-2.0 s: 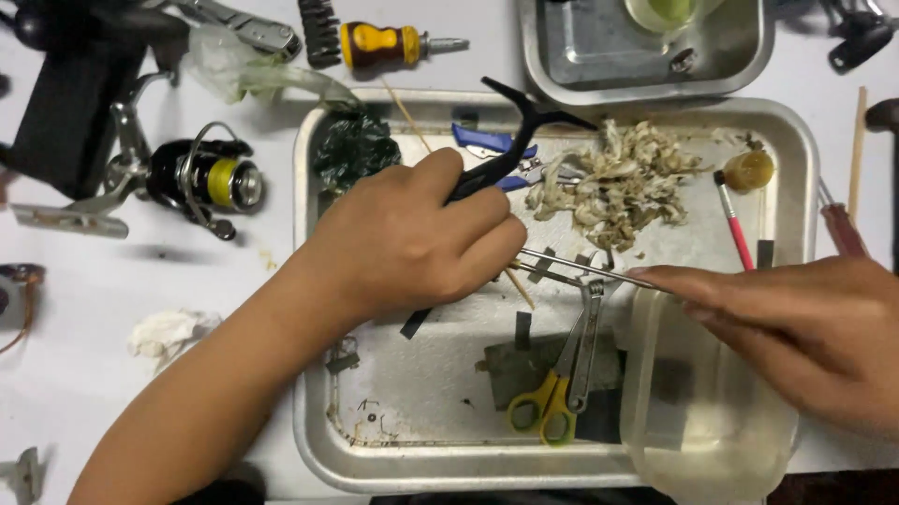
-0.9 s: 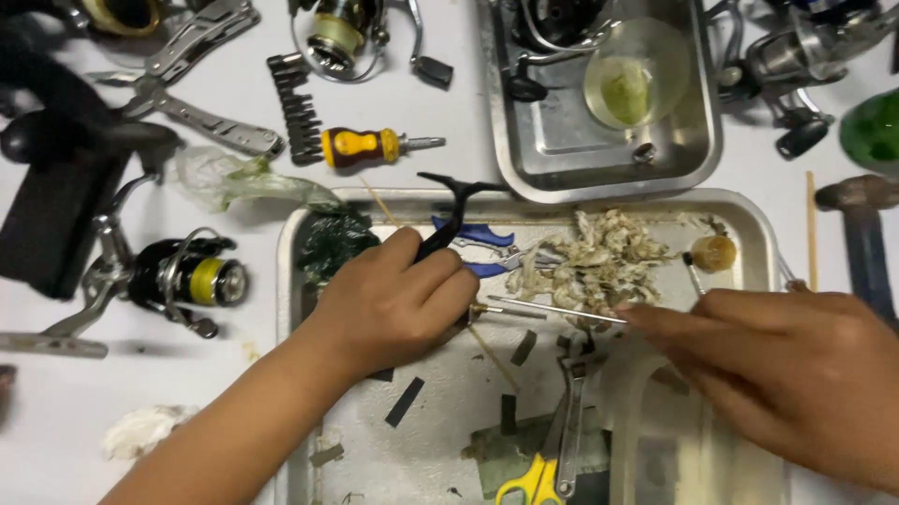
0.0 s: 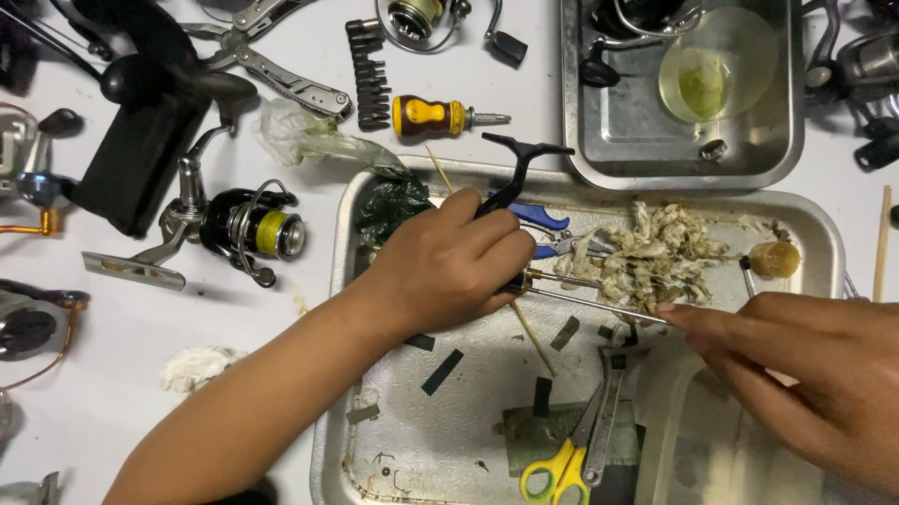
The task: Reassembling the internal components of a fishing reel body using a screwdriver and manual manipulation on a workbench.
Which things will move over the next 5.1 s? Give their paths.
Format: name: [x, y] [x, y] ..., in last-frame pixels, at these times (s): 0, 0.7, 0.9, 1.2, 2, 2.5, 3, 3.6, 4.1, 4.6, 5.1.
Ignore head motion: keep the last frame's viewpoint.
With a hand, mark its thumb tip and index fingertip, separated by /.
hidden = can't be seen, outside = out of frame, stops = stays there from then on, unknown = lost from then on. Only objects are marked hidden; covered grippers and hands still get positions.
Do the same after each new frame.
black fishing reel body: [499, 238] [497, 234] [499, 237] [499, 236] [505, 254] [498, 250] [498, 249] [497, 241] [497, 246] [519, 274] [578, 346]
long thin screwdriver with red handle: [643, 317] [641, 321] [644, 323] [646, 325] [652, 338] [645, 338] [669, 344] [668, 348] [784, 283] [676, 278] [667, 284]
left hand: [512, 262]/[497, 259] [520, 272]/[507, 252] [523, 276]/[508, 252] [523, 277]/[506, 254] [505, 230]/[501, 270] [495, 236]/[499, 269] [498, 234]/[495, 268] [505, 268]/[500, 262] [526, 274]/[525, 246] [556, 314]/[589, 274] [592, 388]/[626, 315]
right hand: [716, 354]/[662, 302] [712, 361]/[667, 305] [713, 364]/[667, 310] [699, 361]/[668, 313] [691, 352]/[635, 333] [715, 350]/[636, 325] [741, 365]/[696, 348] [774, 393]/[708, 346] [845, 326]/[836, 296] [706, 321]/[703, 283] [617, 369]/[616, 351]

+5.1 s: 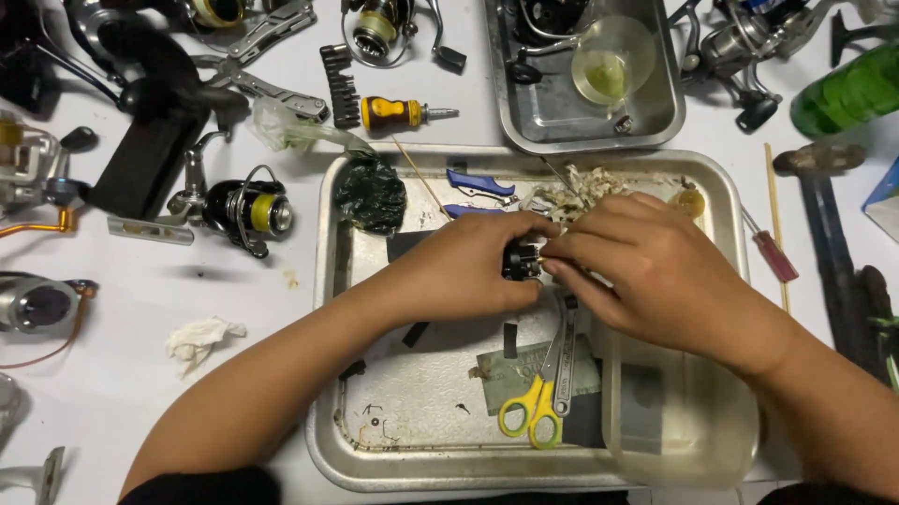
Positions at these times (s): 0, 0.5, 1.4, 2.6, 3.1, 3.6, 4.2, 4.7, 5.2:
black fishing reel body: [520, 260] [520, 261] [540, 242] [538, 239] [535, 244] [517, 220] [497, 187] [497, 181] [507, 186]
left hand: [535, 291]/[558, 238] [535, 291]/[555, 227] [547, 280]/[549, 239] [535, 250]/[567, 246] [550, 276]/[572, 265] [541, 252]/[528, 207] [522, 201]/[497, 170] [512, 191]/[500, 149] [517, 200]/[514, 168]
right hand: [549, 268]/[547, 253] [551, 260]/[554, 256] [579, 264]/[581, 247] [576, 269]/[579, 259] [577, 275]/[579, 261] [598, 264]/[614, 181] [613, 252]/[630, 171] [619, 249]/[636, 165] [618, 251]/[628, 171]

